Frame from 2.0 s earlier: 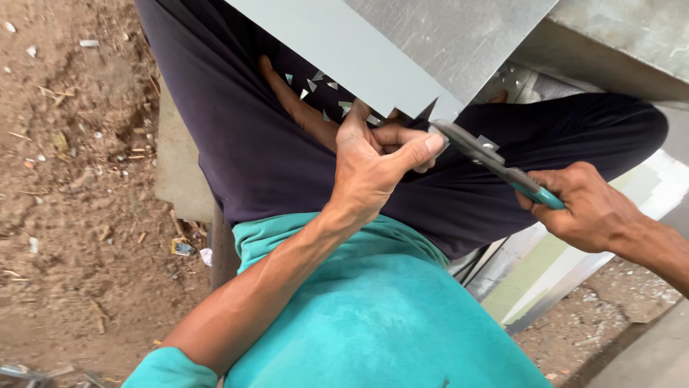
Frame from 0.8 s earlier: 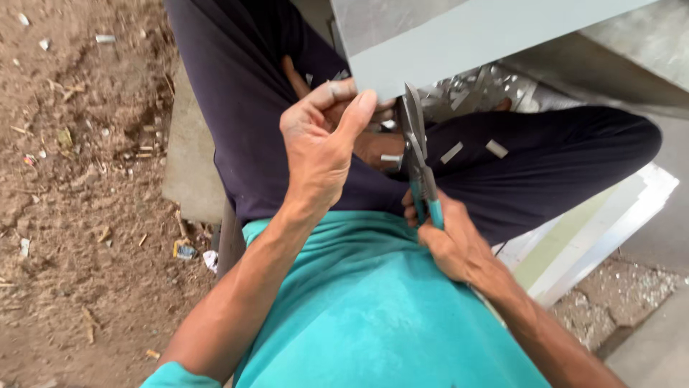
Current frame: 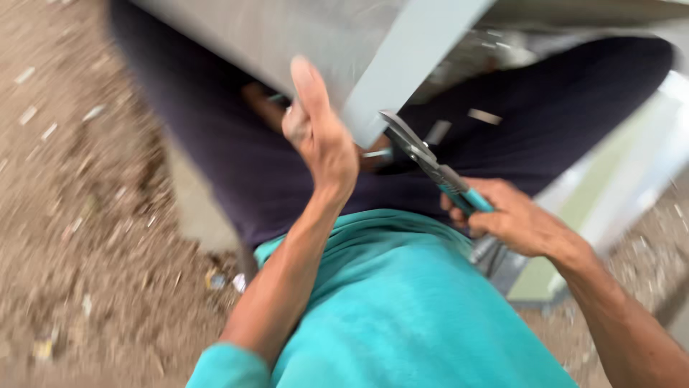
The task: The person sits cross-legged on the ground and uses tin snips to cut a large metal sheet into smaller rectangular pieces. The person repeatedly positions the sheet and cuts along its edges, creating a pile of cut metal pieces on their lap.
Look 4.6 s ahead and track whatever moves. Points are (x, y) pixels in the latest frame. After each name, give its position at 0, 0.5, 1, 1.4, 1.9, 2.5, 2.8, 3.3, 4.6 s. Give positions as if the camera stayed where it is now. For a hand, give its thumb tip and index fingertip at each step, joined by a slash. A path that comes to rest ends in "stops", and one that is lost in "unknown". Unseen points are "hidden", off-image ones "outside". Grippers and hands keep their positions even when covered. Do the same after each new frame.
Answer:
tin snips with teal handles: (433, 165) (434, 161) (431, 153) (430, 152) (451, 161) (448, 149) (451, 148) (438, 202) (430, 131)
metal sheet with pale blue-grey stripe: (339, 43) (321, 55) (308, 58) (263, 28) outside (375, 14) (378, 22) (313, 5) (347, 20)
left hand: (316, 56)/(327, 109) (414, 95)/(423, 89) (408, 94)/(413, 82) (420, 73)/(406, 87) (363, 56)/(362, 48) (461, 87)/(455, 76) (467, 86)/(458, 77) (319, 41)/(315, 55) (341, 126)/(304, 62)
right hand: (462, 231)/(439, 215) (416, 233)/(404, 184) (407, 212)/(400, 205) (444, 211)/(440, 206) (427, 233)/(411, 210) (422, 214)/(409, 191) (426, 207)/(416, 199) (449, 264)/(433, 242) (477, 193)/(467, 181)

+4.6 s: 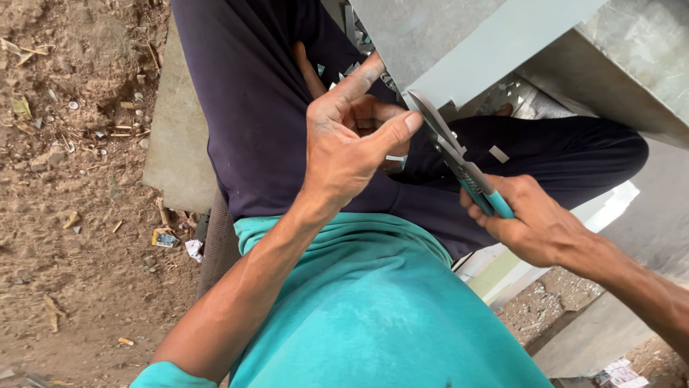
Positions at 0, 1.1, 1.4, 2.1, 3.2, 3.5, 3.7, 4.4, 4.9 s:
tin snips with teal handles: (458, 158) (412, 187) (408, 167) (401, 220) (410, 219) (404, 218) (404, 219) (415, 183) (429, 126)
metal sheet with pale blue-grey stripe: (463, 32) (478, 91) (482, 93) (507, 40) (526, 231) stops
left hand: (409, 124)/(387, 56) (393, 113)/(393, 96) (404, 111)/(373, 88) (529, 158)/(548, 99) (513, 25)/outside outside outside (361, 58)/(357, 42) (358, 73)/(345, 46)
right hand: (487, 223)/(476, 211) (419, 258)/(400, 232) (424, 241)/(405, 218) (409, 278)/(416, 269) (418, 269)/(421, 259) (414, 270)/(420, 273) (413, 268)/(417, 271) (420, 238)/(411, 237) (477, 191)/(446, 160)

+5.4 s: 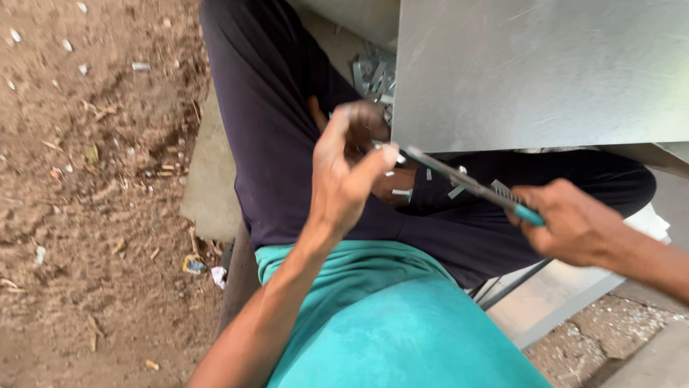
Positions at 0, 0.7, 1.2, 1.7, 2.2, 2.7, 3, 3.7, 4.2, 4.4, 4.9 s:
tin snips with teal handles: (472, 185) (470, 233) (476, 200) (488, 212) (496, 209) (465, 224) (470, 197) (446, 173) (472, 212) (489, 218) (497, 216)
plain silver metal sheet: (538, 70) (558, 89) (530, 103) (536, 101) (474, 69) (498, 62) (496, 75) (464, 71) (453, 74) (468, 68) (497, 61)
left hand: (413, 129)/(388, 118) (495, 129)/(492, 125) (436, 141)/(439, 127) (470, 62)/(445, 113) (530, 149)/(521, 139) (527, 114)/(520, 113) (438, 124)/(429, 81) (427, 128)/(416, 76) (402, 114)/(391, 107) (423, 90)/(420, 93) (527, 171)/(519, 170)
right hand: (533, 220)/(521, 226) (473, 291)/(460, 271) (491, 252)/(483, 243) (506, 258)/(490, 244) (470, 258)/(460, 239) (456, 281)/(448, 281) (487, 273)/(458, 225) (462, 227)/(451, 224) (466, 260)/(461, 261) (468, 269)/(459, 265) (469, 263)/(460, 226)

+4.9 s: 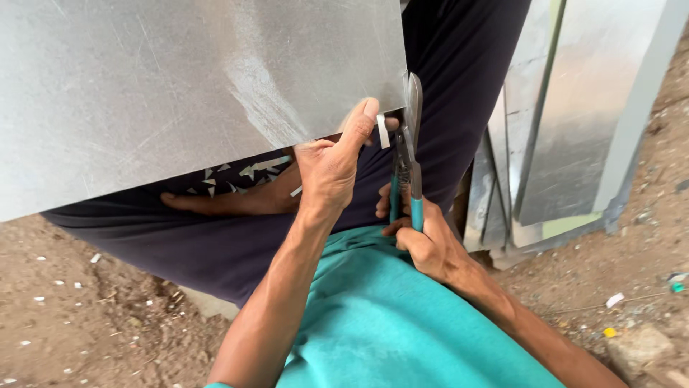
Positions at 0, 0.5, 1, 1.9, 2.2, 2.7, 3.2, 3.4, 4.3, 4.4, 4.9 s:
tin snips with teal handles: (409, 156) (409, 146) (420, 172) (319, 189) (337, 185) (377, 181) (371, 180) (375, 178) (382, 149) (399, 167) (316, 164)
plain silver metal sheet: (199, 81) (190, 78) (124, 119) (192, 133) (212, 140) (187, 135) (198, 146) (198, 153) (189, 146) (167, 143) (161, 138)
left hand: (373, 111)/(376, 104) (350, 110)/(350, 101) (154, 135)/(184, 127) (203, 214)/(196, 190) (169, 184)/(195, 214) (293, 141)/(303, 128) (315, 141)/(315, 126) (315, 147)/(317, 131) (286, 161)/(293, 150) (203, 185)/(216, 170) (191, 216)/(149, 179)
right hand: (404, 238)/(381, 197) (414, 199)/(411, 200) (429, 235)/(420, 226) (363, 254)/(345, 230) (379, 243)/(374, 238) (385, 267)/(365, 224) (377, 257)/(354, 209) (379, 251)/(358, 217) (377, 219)/(376, 213) (405, 225)/(406, 219) (371, 219)/(343, 190)

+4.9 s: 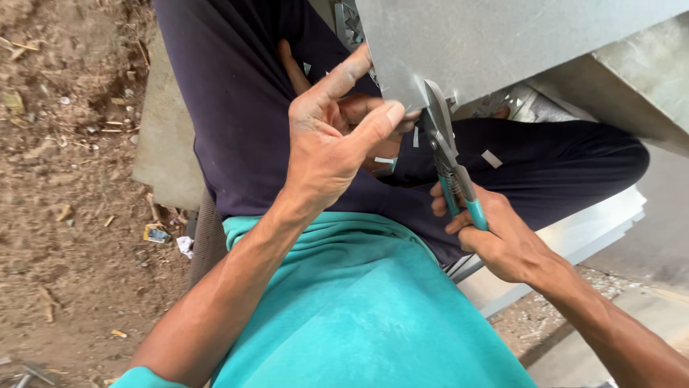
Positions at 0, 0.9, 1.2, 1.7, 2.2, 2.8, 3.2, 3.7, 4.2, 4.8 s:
tin snips with teal handles: (450, 160) (444, 164) (446, 164) (446, 213) (472, 232) (474, 201) (472, 202) (466, 205) (466, 202) (412, 163)
plain silver metal sheet: (490, 38) (471, 63) (479, 68) (462, 65) (415, 26) (398, 46) (398, 54) (405, 60) (423, 69) (499, 104)
left hand: (396, 108)/(380, 36) (427, 114)/(413, 57) (430, 113)/(418, 57) (434, 121)/(459, 77) (443, 137)/(454, 103) (510, 147)/(491, 152) (511, 149)/(483, 167) (530, 151)/(522, 144) (511, 129)/(507, 125) (422, 82)/(427, 61)
right hand: (468, 236)/(440, 194) (438, 243)/(423, 202) (437, 229)/(428, 226) (438, 267)/(427, 266) (444, 270)/(434, 258) (439, 250)/(431, 221) (438, 250)/(430, 231) (434, 255)/(427, 237) (431, 252)/(422, 242) (407, 243)/(387, 212)

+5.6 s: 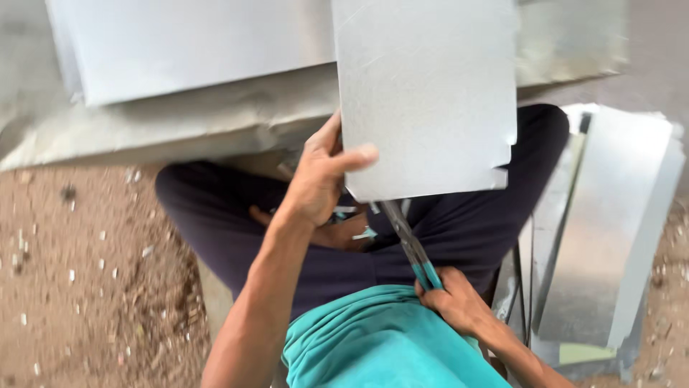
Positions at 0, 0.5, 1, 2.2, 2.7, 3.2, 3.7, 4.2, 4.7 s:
tin snips with teal handles: (409, 244) (410, 235) (418, 234) (363, 215) (366, 215) (407, 207) (405, 205) (411, 206) (413, 208)
plain silver metal sheet: (425, 92) (668, 219) (581, 204) stops
silver metal sheet with white speckled patch: (199, 43) (199, 43) (291, 52) (261, 120) (284, 121) (275, 139) (278, 149) (281, 145) (249, 134)
left hand: (373, 154)/(374, 108) (633, 317)/(612, 275) (270, 41)/(244, 6) (276, 182)/(282, 168) (282, 165)/(288, 172) (331, 165)/(337, 171) (366, 171)/(370, 163) (370, 175)/(372, 168) (367, 156)/(362, 156)
right hand: (421, 294)/(422, 295) (419, 284)/(408, 285) (432, 283)/(416, 283) (380, 275)/(366, 256) (382, 264)/(375, 262) (407, 266)/(399, 244) (400, 269)/(389, 230) (410, 263)/(402, 254) (431, 255)/(429, 253)

